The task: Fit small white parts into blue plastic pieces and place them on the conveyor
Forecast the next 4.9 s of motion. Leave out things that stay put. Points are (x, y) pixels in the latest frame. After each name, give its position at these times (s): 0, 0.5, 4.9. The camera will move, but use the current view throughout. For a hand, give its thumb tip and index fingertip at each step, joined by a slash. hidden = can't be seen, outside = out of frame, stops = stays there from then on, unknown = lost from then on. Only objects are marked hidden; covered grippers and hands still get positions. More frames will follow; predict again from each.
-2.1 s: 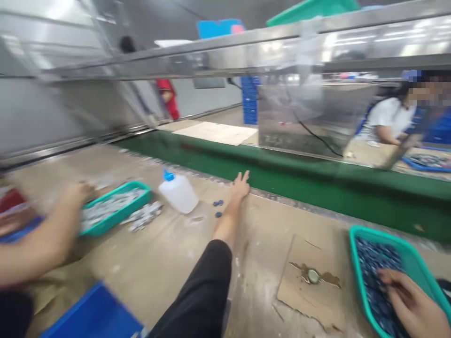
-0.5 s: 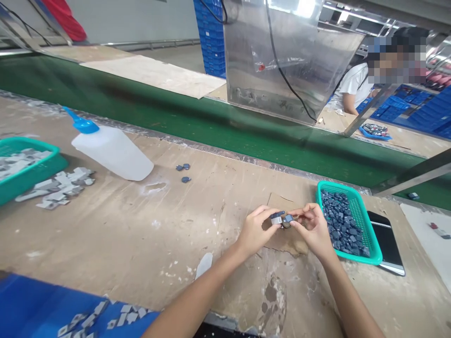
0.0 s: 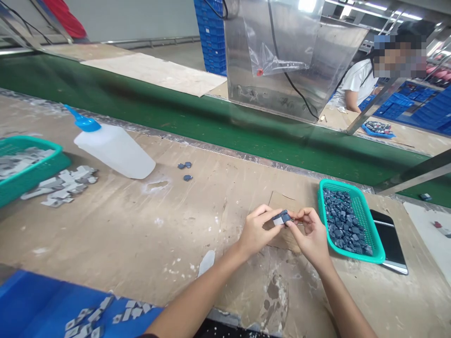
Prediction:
blue plastic piece with white insert: (279, 219) (301, 243) (365, 174)
small dark blue plastic cap: (285, 217) (306, 240) (369, 176)
left hand: (280, 223)/(284, 211) (292, 244)/(307, 235) (255, 151)/(249, 138)
right hand: (289, 220)/(298, 218) (308, 247)/(306, 234) (356, 229)/(350, 226)

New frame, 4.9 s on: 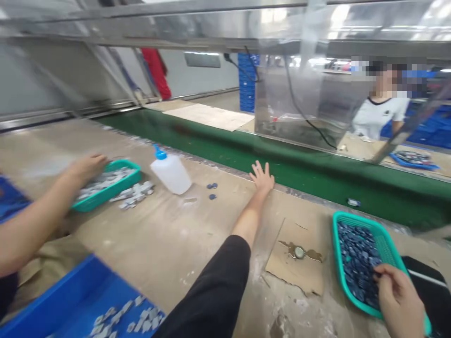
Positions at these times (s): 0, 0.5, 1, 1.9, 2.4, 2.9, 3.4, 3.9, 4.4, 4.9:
blue plastic piece with white insert: hidden (270, 177) (267, 218) (296, 252) (298, 254) (298, 263) (280, 231) (279, 232) (288, 242) (286, 245)
small dark blue plastic cap: hidden hidden hidden hidden hidden hidden (301, 250) (299, 249) (296, 243) (293, 244)
left hand: (271, 177)/(266, 165) (271, 182)/(271, 169) (274, 224)/(265, 211) (293, 247)/(300, 248) (296, 249)/(295, 244) (301, 274)/(294, 257) (284, 240)/(285, 230) (287, 243)/(285, 229) (294, 250)/(294, 244) (295, 251)/(289, 245)
right hand: (382, 276)/(375, 271) (379, 270)/(373, 266) (376, 270)/(374, 265) (295, 258)/(294, 256) (298, 262)/(297, 257) (306, 268)/(293, 256) (307, 254)/(301, 252) (309, 253)/(305, 254) (302, 246)/(317, 246) (288, 257)/(298, 236)

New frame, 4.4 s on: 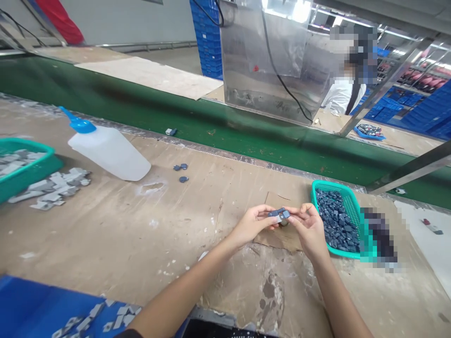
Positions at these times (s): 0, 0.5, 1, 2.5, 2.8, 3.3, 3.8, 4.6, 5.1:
blue plastic piece with white insert: (278, 215) (275, 219) (286, 224) (294, 159) stops
small dark blue plastic cap: (285, 214) (282, 217) (291, 221) (293, 157) stops
blue plastic piece with white insert: (171, 131) (171, 131) (171, 131) (220, 142) (248, 155) (266, 203) (266, 209) (274, 216) (276, 218)
small dark blue plastic cap: hidden hidden hidden hidden hidden (303, 218) (287, 216) (281, 218) (282, 219)
left hand: (282, 221)/(280, 215) (284, 222)/(276, 217) (289, 230)/(286, 221) (229, 144)/(227, 141) (251, 160)/(253, 152) (267, 207)/(267, 200) (270, 218)/(270, 207) (276, 225)/(276, 216) (276, 226)/(277, 219)
right hand: (289, 216)/(302, 213) (276, 228)/(284, 207) (279, 228)/(289, 230) (341, 218)/(339, 214) (355, 219)/(348, 213) (303, 221)/(300, 220) (290, 218)/(291, 216) (282, 219)/(292, 212) (280, 224)/(290, 219)

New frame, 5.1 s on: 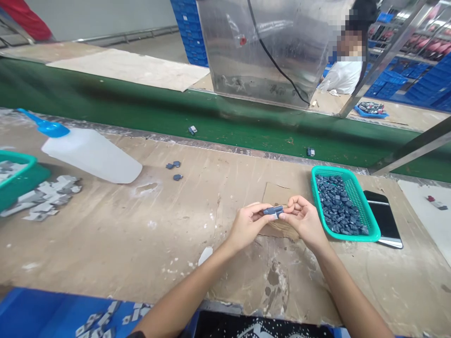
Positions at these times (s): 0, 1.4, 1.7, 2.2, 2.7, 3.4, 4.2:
blue plastic piece with white insert: (272, 211) (282, 146) stops
small dark blue plastic cap: (279, 211) (286, 146) stops
blue plastic piece with white insert: (192, 130) (229, 129) (238, 172) (249, 198) (259, 208) (268, 215) (274, 227)
small dark blue plastic cap: hidden hidden (346, 185) (291, 209) (286, 210) (277, 211) (282, 226)
left hand: (275, 217)/(276, 210) (220, 129)/(228, 134) (226, 157)/(235, 176) (256, 202)/(259, 190) (266, 209)/(271, 199) (274, 219)/(275, 207) (282, 231)/(283, 217)
right hand: (279, 215)/(290, 208) (341, 188)/(337, 185) (344, 187)/(339, 181) (293, 210)/(286, 209) (291, 210)/(293, 206) (279, 214)/(291, 208) (288, 225)/(275, 206)

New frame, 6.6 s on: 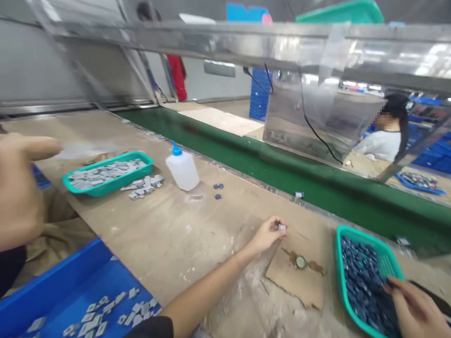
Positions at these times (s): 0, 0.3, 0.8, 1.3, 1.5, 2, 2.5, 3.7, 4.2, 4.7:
blue plastic piece with white insert: (282, 228) (284, 232) (279, 238) (283, 242) (284, 243) (282, 243) (283, 247) (276, 225) (283, 187) (292, 189)
small dark blue plastic cap: hidden (332, 262) (299, 258) (297, 251) (294, 250) (291, 248) (292, 249) (282, 224) (286, 187) (296, 188)
left hand: (287, 230)/(281, 224) (286, 243)/(283, 230) (285, 251)/(289, 238) (287, 253)/(291, 243) (290, 257)/(292, 246) (285, 254)/(288, 247) (285, 255)/(288, 250) (282, 230)/(281, 219) (282, 184)/(278, 175) (249, 157)/(247, 157)

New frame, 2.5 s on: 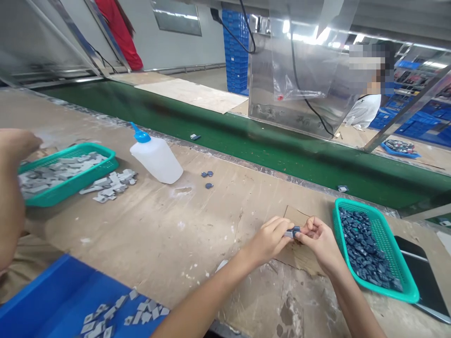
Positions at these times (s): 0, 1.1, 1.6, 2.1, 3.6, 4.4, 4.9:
blue plastic piece with white insert: (290, 232) (277, 207) (278, 168) (288, 169) stops
small dark blue plastic cap: (297, 230) (283, 206) (281, 168) (291, 168) stops
blue plastic piece with white insert: (195, 137) (195, 137) (195, 137) hidden (312, 243) (321, 246) (327, 250)
left hand: (291, 238)/(293, 232) (284, 212)/(281, 201) (277, 166)/(272, 156) (238, 138)/(235, 139) (292, 236)/(297, 225) (292, 235)/(299, 227) (294, 238)/(302, 228)

